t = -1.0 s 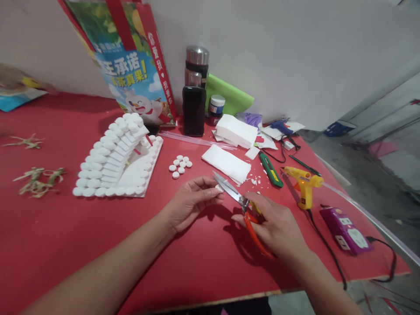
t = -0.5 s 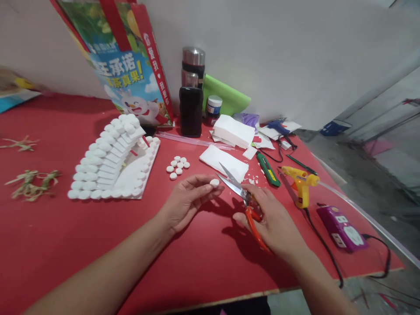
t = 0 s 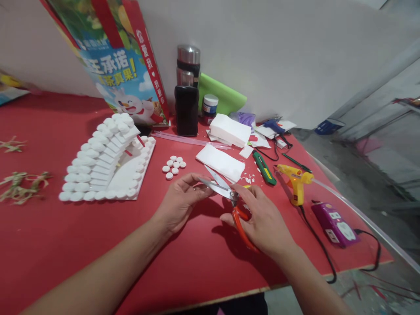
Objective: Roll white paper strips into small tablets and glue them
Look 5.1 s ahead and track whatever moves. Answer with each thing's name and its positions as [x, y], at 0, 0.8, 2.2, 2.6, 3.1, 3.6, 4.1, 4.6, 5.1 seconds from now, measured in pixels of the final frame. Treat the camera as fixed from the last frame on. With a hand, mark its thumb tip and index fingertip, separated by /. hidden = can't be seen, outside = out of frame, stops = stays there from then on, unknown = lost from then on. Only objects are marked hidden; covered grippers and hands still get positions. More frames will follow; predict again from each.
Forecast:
scissors with red and yellow handles: [236, 201] [239, 205] [272, 192] stops
small white paper tablet: [211, 185] [212, 187] [215, 194] [214, 198] [217, 196] [175, 178] [167, 182] stops
left hand: [215, 190]/[208, 183] [216, 192]/[209, 184] [219, 197]/[220, 186] [219, 202]/[225, 192] [221, 199]/[221, 191] [175, 176]/[176, 181] [167, 183]/[166, 186] [171, 176]/[164, 172] unknown
right hand: [224, 214]/[231, 188] [226, 216]/[232, 191] [244, 195]/[244, 194] [214, 195]/[217, 205] [218, 188]/[221, 205] [200, 259]/[198, 212] [191, 215]/[201, 183] [230, 219]/[239, 190] [237, 216]/[248, 192]

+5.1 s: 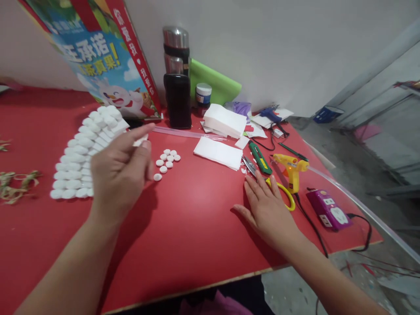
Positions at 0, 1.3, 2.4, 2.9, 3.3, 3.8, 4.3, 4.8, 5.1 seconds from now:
white tissue paper sheet: [218, 153] [218, 153] [218, 153] [215, 150] [215, 151] [222, 188] [218, 191] [222, 189] [221, 188]
right hand: [232, 206]/[242, 182] [265, 169]/[259, 173] [196, 180]/[211, 190] [223, 161]/[222, 158] [225, 159]/[225, 163] [220, 165]/[223, 170] [210, 174]/[207, 177] [220, 172]/[212, 166] [222, 171]/[218, 173]

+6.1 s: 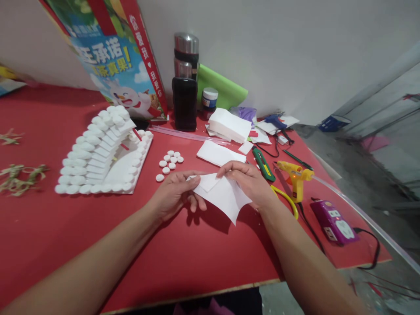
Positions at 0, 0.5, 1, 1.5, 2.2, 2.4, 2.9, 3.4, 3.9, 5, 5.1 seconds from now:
white tissue paper sheet: [223, 194] [222, 193] [225, 193] [225, 197] [225, 200] [223, 195] [225, 193] [229, 192] [233, 211] [240, 210] [241, 210]
left hand: [205, 178]/[211, 179] [205, 179]/[207, 187] [202, 183]/[208, 180] [210, 186]/[208, 188] [213, 189]/[207, 188] [209, 185]/[207, 182] [200, 184]/[206, 177] [202, 176]/[203, 176] [209, 188]/[207, 191] [208, 190]/[209, 193] [207, 190]/[210, 193]
right hand: [226, 176]/[218, 176] [214, 184]/[213, 179] [223, 182]/[219, 178] [223, 189]/[215, 186] [215, 191]/[211, 189] [216, 186]/[212, 181] [222, 188]/[212, 182] [233, 186]/[223, 180] [204, 195]/[210, 200] [211, 192]/[216, 198] [210, 192]/[216, 198]

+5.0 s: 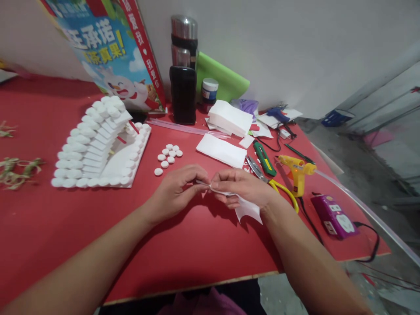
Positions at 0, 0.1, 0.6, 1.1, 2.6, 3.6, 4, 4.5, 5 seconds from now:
white tissue paper sheet: [240, 204] [241, 204] [242, 205] [214, 181] [208, 184] [210, 183] [212, 183] [227, 203] [218, 215]
left hand: [207, 184]/[209, 187] [207, 183]/[209, 187] [205, 185]/[211, 185] [210, 182]/[206, 182] [211, 185]/[206, 188] [210, 183]/[204, 185] [207, 183]/[204, 188] [202, 181]/[202, 186] [202, 180]/[199, 186]
right hand: [210, 186]/[215, 191] [210, 185]/[215, 191] [213, 182]/[220, 186] [212, 183]/[216, 188] [211, 187]/[217, 190] [209, 187]/[213, 191] [209, 186]/[214, 187] [206, 180]/[211, 182] [202, 184]/[209, 188]

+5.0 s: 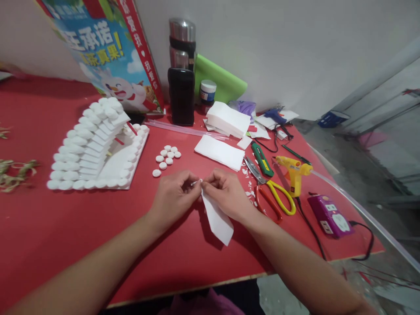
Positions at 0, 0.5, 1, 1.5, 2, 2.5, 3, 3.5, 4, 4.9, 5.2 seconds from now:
white tissue paper sheet: [217, 216] [223, 208] [224, 207] [219, 205] [206, 177] [217, 203] [221, 203] [219, 201] [218, 205] [206, 181] [217, 205]
left hand: [200, 181]/[198, 188] [203, 182]/[208, 182] [205, 179]/[209, 182] [207, 177]/[205, 178] [203, 178]/[206, 182] [201, 173]/[201, 175] [203, 176]/[204, 180] [204, 175]/[203, 182] [200, 178]/[206, 181] [207, 179]/[206, 185] [205, 179]/[202, 184]
right hand: [201, 185]/[207, 189] [203, 174]/[210, 181] [206, 177]/[211, 180] [204, 177]/[206, 179] [205, 181]/[210, 184] [206, 172]/[202, 177] [205, 175]/[208, 177] [200, 174]/[207, 180] [198, 175]/[206, 180] [207, 180]/[208, 183] [204, 181]/[207, 186]

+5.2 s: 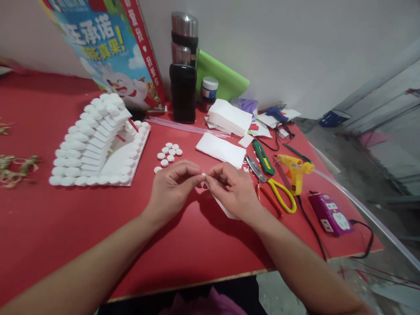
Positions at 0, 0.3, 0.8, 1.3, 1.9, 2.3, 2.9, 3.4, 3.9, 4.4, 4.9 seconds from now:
left hand: [207, 176]/[204, 181] [207, 174]/[204, 178] [206, 174]/[203, 178] [206, 174]/[205, 176] [202, 177]/[210, 175] [206, 178]/[211, 178] [206, 178]/[209, 181] [207, 180]/[203, 185] [209, 177]/[211, 181] stops
right hand: [206, 178]/[209, 183] [214, 163]/[211, 172] [209, 176]/[207, 178] [204, 175]/[212, 179] [206, 172]/[209, 177] [208, 178]/[208, 181] [207, 179]/[209, 183] [206, 184]/[209, 190] [208, 176]/[210, 182] stops

